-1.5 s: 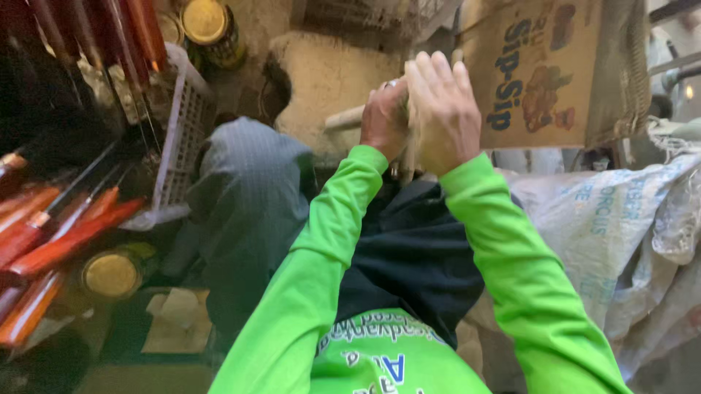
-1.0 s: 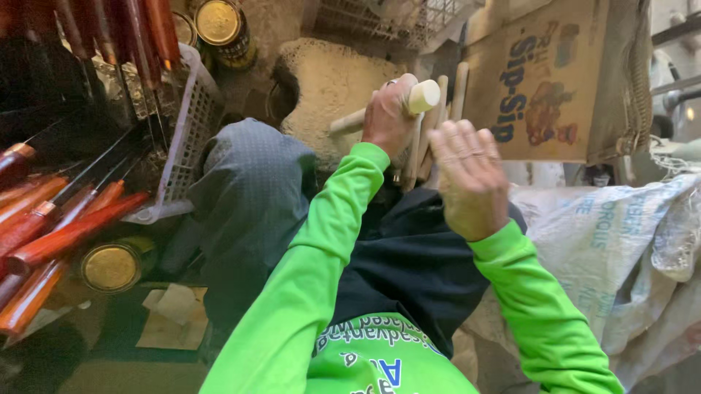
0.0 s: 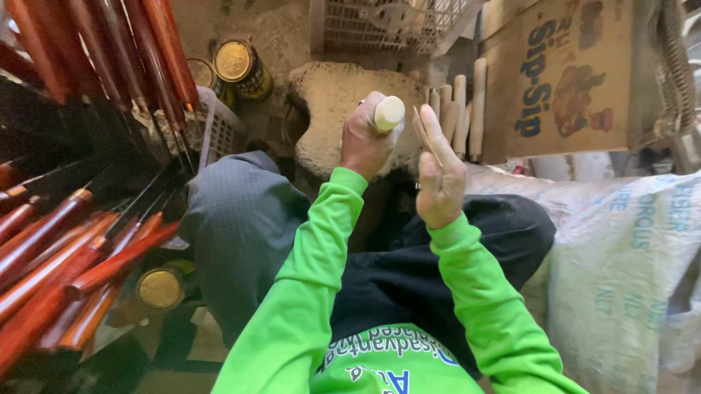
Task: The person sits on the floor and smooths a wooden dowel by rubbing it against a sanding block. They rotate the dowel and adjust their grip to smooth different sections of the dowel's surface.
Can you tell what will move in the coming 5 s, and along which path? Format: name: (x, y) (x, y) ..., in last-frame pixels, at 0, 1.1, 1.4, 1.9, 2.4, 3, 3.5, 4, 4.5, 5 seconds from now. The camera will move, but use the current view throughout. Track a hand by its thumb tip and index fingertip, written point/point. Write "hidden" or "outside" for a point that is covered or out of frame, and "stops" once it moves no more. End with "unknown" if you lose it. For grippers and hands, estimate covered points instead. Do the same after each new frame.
pale wooden dowel handle: (384, 115) (340, 117) (339, 126) (341, 122) (329, 117) (354, 129) (377, 134) (379, 128) (379, 133) (385, 138)
folded piece of sandpaper: (425, 138) (397, 161) (371, 146) (382, 149) (393, 153) (387, 134) (407, 122) (387, 186) (409, 125) (409, 110)
left hand: (402, 120)/(394, 115) (365, 130)/(356, 122) (363, 139)/(361, 126) (369, 138)/(371, 114) (357, 124)/(348, 104) (385, 141)/(375, 116) (395, 137)/(392, 126) (401, 133)/(392, 127) (402, 144)/(396, 128) (404, 151)/(397, 134)
right hand: (429, 149)/(429, 106) (399, 183)/(397, 142) (376, 146)/(369, 108) (377, 149)/(365, 107) (400, 164)/(391, 126) (386, 139)/(379, 95) (411, 152)/(402, 107) (409, 189)/(403, 146) (418, 143)/(409, 98) (423, 147)/(410, 106)

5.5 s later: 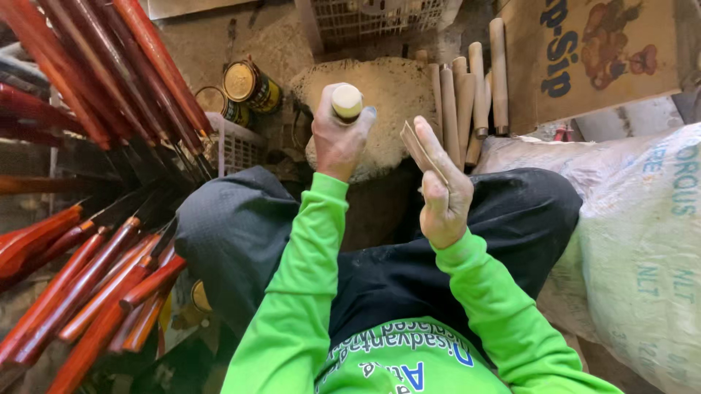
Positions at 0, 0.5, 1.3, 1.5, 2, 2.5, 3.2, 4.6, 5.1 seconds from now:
pale wooden dowel handle: (346, 104) (381, 125) (391, 116) (401, 121) (398, 120) (389, 120) (364, 124) (371, 112) (380, 128)
folded piece of sandpaper: (421, 153) (392, 118) (410, 121) (410, 98) (413, 114) (407, 148) (382, 145) (428, 158) (390, 121)
left hand: (371, 111)/(352, 96) (409, 123)/(392, 110) (413, 117)/(402, 109) (418, 121)/(405, 109) (414, 119)/(407, 110) (408, 121)/(397, 109) (383, 116)/(371, 104) (395, 109)/(379, 101) (404, 126)/(393, 113)
right hand: (434, 175)/(427, 130) (404, 145)/(397, 94) (430, 139)/(420, 87) (428, 152)/(419, 103) (435, 137)/(415, 89) (426, 169)/(410, 118) (391, 154)/(386, 106) (436, 185)/(436, 131) (407, 144)/(398, 94)

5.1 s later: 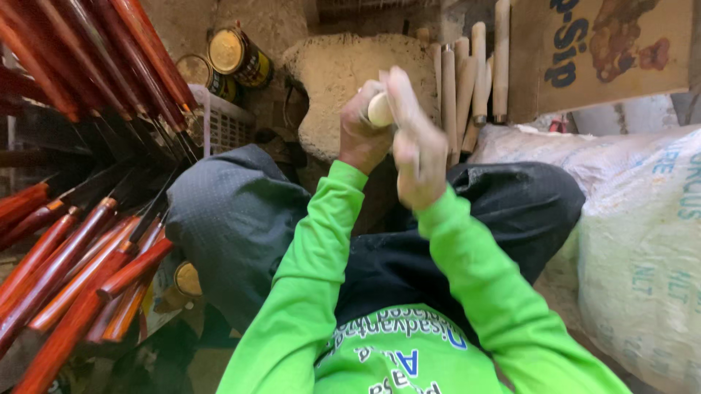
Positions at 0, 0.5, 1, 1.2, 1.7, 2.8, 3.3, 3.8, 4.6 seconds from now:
pale wooden dowel handle: (379, 111) (379, 102) (385, 108) (385, 102) (379, 104) (354, 106) (375, 121) (397, 120) (395, 113)
folded piece of sandpaper: (393, 105) (399, 113) (395, 86) (398, 98) (427, 140) (436, 134) (394, 135) (405, 98) (407, 96)
left hand: (403, 110)/(393, 95) (405, 107)/(398, 98) (407, 112)/(402, 100) (403, 105)/(399, 95) (404, 107)/(393, 103) (381, 95)/(357, 75) (401, 109)/(388, 96) (420, 122)/(410, 100) (415, 118)/(409, 97)
right hand: (410, 132)/(403, 76) (409, 132)/(402, 74) (408, 130)/(402, 75) (412, 123)/(406, 69) (438, 170)/(432, 123) (453, 168)/(445, 114) (414, 154)/(405, 102) (419, 132)/(410, 81) (421, 132)/(410, 80)

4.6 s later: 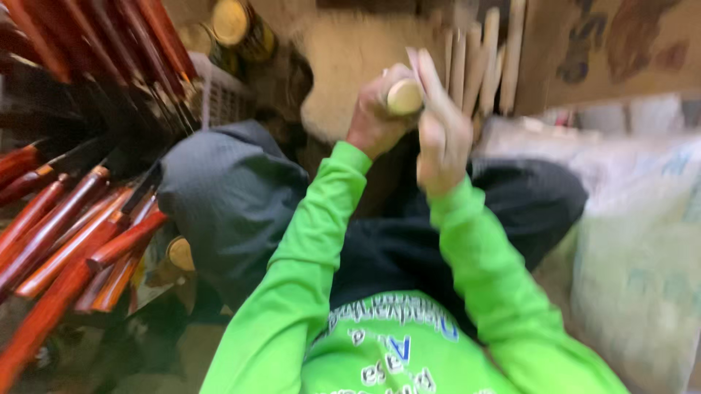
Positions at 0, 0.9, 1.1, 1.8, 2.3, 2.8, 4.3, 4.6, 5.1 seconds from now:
pale wooden dowel handle: (402, 97) (397, 102) (403, 113) (381, 103) (398, 111) (398, 104) (334, 175) (341, 174) (341, 181)
folded piece of sandpaper: (418, 79) (420, 119) (412, 86) (418, 131) (413, 90) (421, 120) (351, 149) (341, 177) (353, 126)
left hand: (422, 104)/(418, 82) (431, 120)/(432, 95) (424, 118)/(424, 96) (407, 109)/(400, 94) (420, 107)/(411, 96) (419, 104)/(409, 93) (321, 209)/(313, 189) (323, 205)/(322, 190) (321, 207)/(335, 192)
right hand: (430, 118)/(422, 63) (432, 130)/(417, 77) (431, 138)/(415, 96) (429, 156)/(427, 105) (420, 139)/(413, 86) (433, 155)/(425, 107) (344, 158)/(333, 128) (345, 171)/(332, 137) (346, 131)/(340, 102)

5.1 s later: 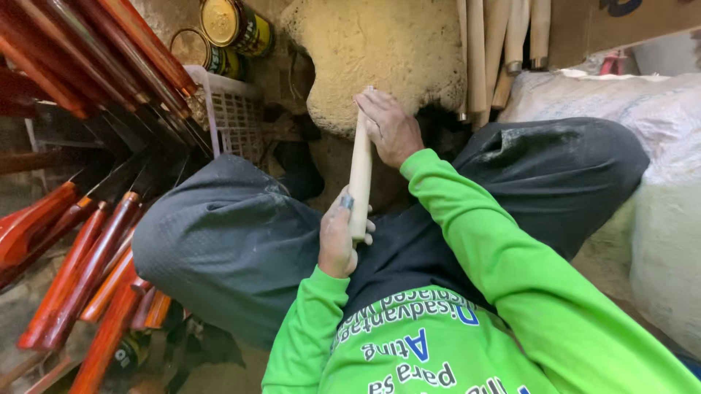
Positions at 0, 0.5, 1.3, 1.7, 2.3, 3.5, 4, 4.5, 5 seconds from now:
folded piece of sandpaper: (364, 111) (364, 111) (359, 121) (359, 142) (356, 105) (357, 139) (352, 155) (357, 107) (355, 105)
left hand: (344, 198)/(357, 180) (342, 196)/(358, 181) (346, 198)/(363, 188) (346, 200)/(365, 193) (346, 199)/(368, 203) stops
right hand: (357, 116)/(346, 87) (358, 141)/(347, 106) (363, 149)/(347, 118) (363, 167)/(347, 139) (347, 107)/(332, 76) (357, 149)/(342, 117) (352, 161)/(337, 129) (347, 114)/(331, 84) (356, 135)/(339, 104)

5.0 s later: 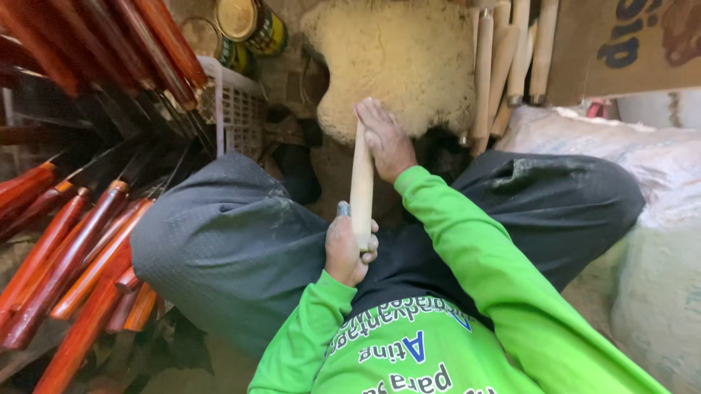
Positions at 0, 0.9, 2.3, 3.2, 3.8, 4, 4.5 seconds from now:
folded piece of sandpaper: (363, 117) (363, 119) (350, 190) (350, 191) (347, 188) (349, 118) (348, 117)
right hand: (360, 147)/(346, 113) (361, 139)/(345, 102) (357, 198)/(340, 166) (353, 202)/(335, 167) (347, 189)/(330, 157) (347, 137)/(330, 103) (349, 138)/(337, 109)

